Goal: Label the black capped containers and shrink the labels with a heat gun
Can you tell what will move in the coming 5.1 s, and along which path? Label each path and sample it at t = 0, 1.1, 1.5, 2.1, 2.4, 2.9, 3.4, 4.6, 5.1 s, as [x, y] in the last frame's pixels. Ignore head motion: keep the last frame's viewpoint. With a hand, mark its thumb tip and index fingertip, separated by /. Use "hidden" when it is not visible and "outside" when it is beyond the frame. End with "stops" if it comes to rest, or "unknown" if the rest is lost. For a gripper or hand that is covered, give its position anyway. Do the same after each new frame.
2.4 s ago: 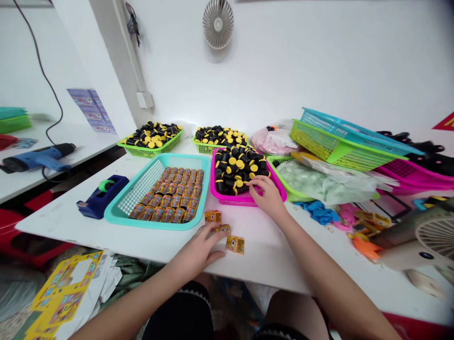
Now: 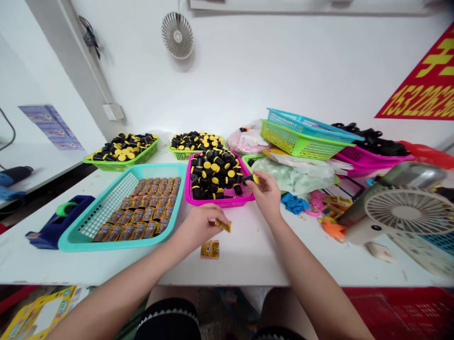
stack of orange label sleeves: [210, 249] [210, 249] [210, 249] [210, 249] [210, 249] [210, 249] [210, 249] [209, 249] [208, 269]
black container with yellow cap: [251, 179] [223, 202] [222, 201] [215, 206] [213, 213] [213, 211] [186, 205] hidden hidden
orange label sleeve: [223, 225] [217, 208] [216, 206] [217, 214] [212, 217] [213, 216] [183, 210] hidden hidden
left hand: [222, 224]/[229, 225] [227, 211]/[209, 182] [223, 211]/[211, 184] [222, 207]/[213, 191] [225, 216]/[218, 193] [220, 218]/[212, 190] [198, 209]/[192, 201] [223, 297]/[223, 261] [207, 252]/[218, 247]
right hand: [249, 181]/[253, 173] [226, 208]/[224, 199] [227, 202]/[227, 196] [219, 218]/[212, 201] [216, 226]/[210, 208] [216, 222]/[207, 216] [235, 188]/[233, 181] [235, 186]/[239, 177] [232, 187]/[236, 177]

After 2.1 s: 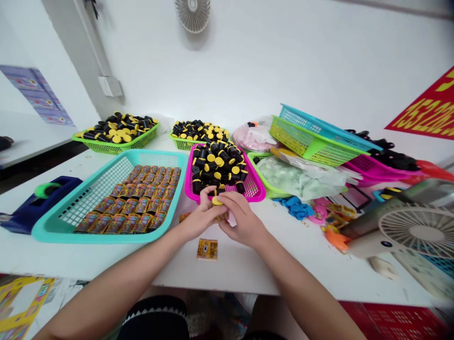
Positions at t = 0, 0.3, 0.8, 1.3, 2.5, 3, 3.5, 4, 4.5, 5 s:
stack of orange label sleeves: [207, 248] [207, 248] [207, 248] [207, 248] [206, 248] [205, 272] stops
black container with yellow cap: [219, 205] [216, 212] [217, 210] [188, 201] hidden hidden hidden hidden hidden hidden
orange label sleeve: [221, 213] [215, 217] [215, 215] [184, 207] hidden hidden hidden hidden hidden hidden
black container with yellow cap: hidden hidden hidden hidden [247, 180] [244, 182] [244, 180] [233, 194] [227, 201] [223, 198]
orange label sleeve: hidden hidden hidden hidden hidden [210, 243] [226, 197] [224, 203] [219, 203] [217, 203]
left hand: [228, 207]/[217, 188] [230, 218]/[223, 190] [223, 218]/[216, 186] [202, 208]/[195, 197] [218, 302]/[221, 264] [206, 255]/[218, 250] [226, 200]/[223, 185] [220, 206]/[210, 176] [229, 210]/[205, 171] [227, 210]/[206, 178]
right hand: [222, 218]/[217, 200] [219, 227]/[215, 207] [218, 222]/[210, 215] [242, 187]/[240, 178] [241, 184]/[247, 175] [238, 185]/[244, 175] [251, 179]/[250, 172] [241, 192]/[237, 184] [232, 208]/[231, 195] [228, 202]/[233, 196]

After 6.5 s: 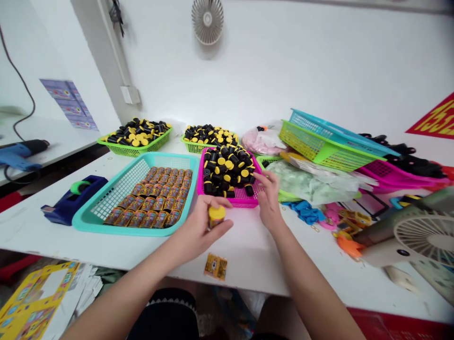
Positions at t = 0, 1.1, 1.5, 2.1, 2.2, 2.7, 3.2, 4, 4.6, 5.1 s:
stack of orange label sleeves: [216, 266] [216, 266] [218, 268] [225, 233] stops
black container with yellow cap: hidden [251, 179] [248, 180] [253, 179] [253, 179] [257, 187] [241, 193] [231, 203] [225, 206] [182, 177]
orange label sleeve: hidden hidden hidden hidden [228, 228] [237, 200] [235, 198] [229, 208] [224, 212] [178, 182]
left hand: [226, 219]/[217, 207] [207, 209]/[208, 202] [212, 289]/[226, 276] [227, 230]/[239, 230] [233, 228]/[245, 230] [234, 204]/[229, 187] [232, 202]/[218, 179] [241, 209]/[227, 187] [235, 213]/[227, 187] [193, 184]/[188, 178]
right hand: [249, 194]/[253, 175] [251, 185]/[253, 175] [249, 186]/[250, 177] [253, 185]/[255, 177] [253, 186]/[255, 178] [263, 186]/[263, 190] [247, 194]/[253, 200] [231, 216]/[233, 199] [224, 220]/[227, 206] [252, 180]/[253, 172]

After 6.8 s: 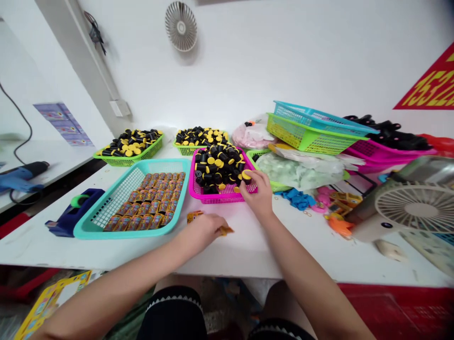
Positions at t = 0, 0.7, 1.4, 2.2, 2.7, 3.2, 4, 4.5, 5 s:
black container with yellow cap: [245, 176] [234, 191] [227, 194] [224, 206] [216, 201] [214, 207] [212, 206] [213, 214] [214, 218]
orange label sleeve: [227, 229] [227, 201] [217, 200] [218, 208] [213, 205] hidden hidden hidden hidden
left hand: [224, 229]/[228, 231] [222, 203]/[229, 188] [229, 204]/[222, 185] [233, 214]/[229, 188] [228, 204]/[211, 177] [228, 216]/[224, 186] [221, 209]/[207, 182] unknown
right hand: [246, 183]/[246, 173] [238, 189]/[246, 190] [226, 197]/[239, 196] [232, 204]/[224, 194] [219, 214]/[215, 199] [215, 221]/[211, 206] [217, 217]/[209, 211] [216, 228]/[214, 216] unknown

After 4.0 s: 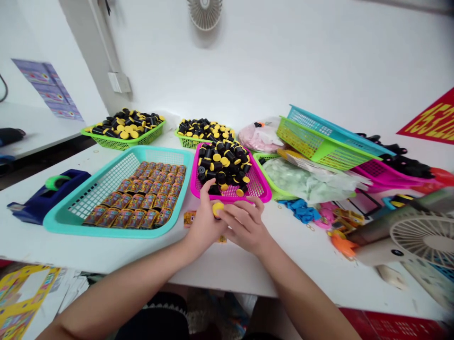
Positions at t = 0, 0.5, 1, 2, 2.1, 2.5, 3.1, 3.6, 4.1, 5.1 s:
black container with yellow cap: [219, 210] [221, 221] [221, 226] [222, 215] [224, 215] [167, 173] hidden hidden hidden hidden
right hand: [222, 223]/[216, 216] [222, 237]/[222, 224] unknown

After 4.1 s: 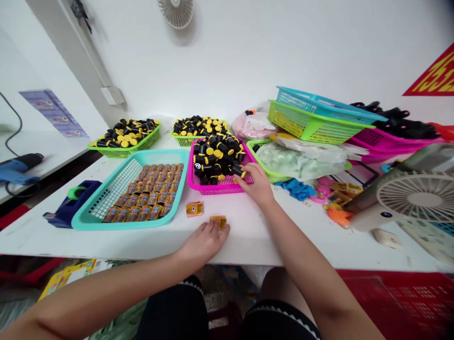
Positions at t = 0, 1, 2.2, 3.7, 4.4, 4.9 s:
black container with yellow cap: [240, 171] [240, 170] [234, 192] [215, 202] [204, 195] hidden
orange label sleeve: hidden [231, 193] hidden [212, 205] [200, 200] hidden
left hand: [215, 237]/[226, 226] [231, 193]/[231, 181] unknown
right hand: [237, 176]/[240, 172] [241, 173]/[244, 163] [239, 196]/[232, 185] [216, 219]/[213, 208] [223, 202]/[230, 180] [207, 178]/[216, 180]

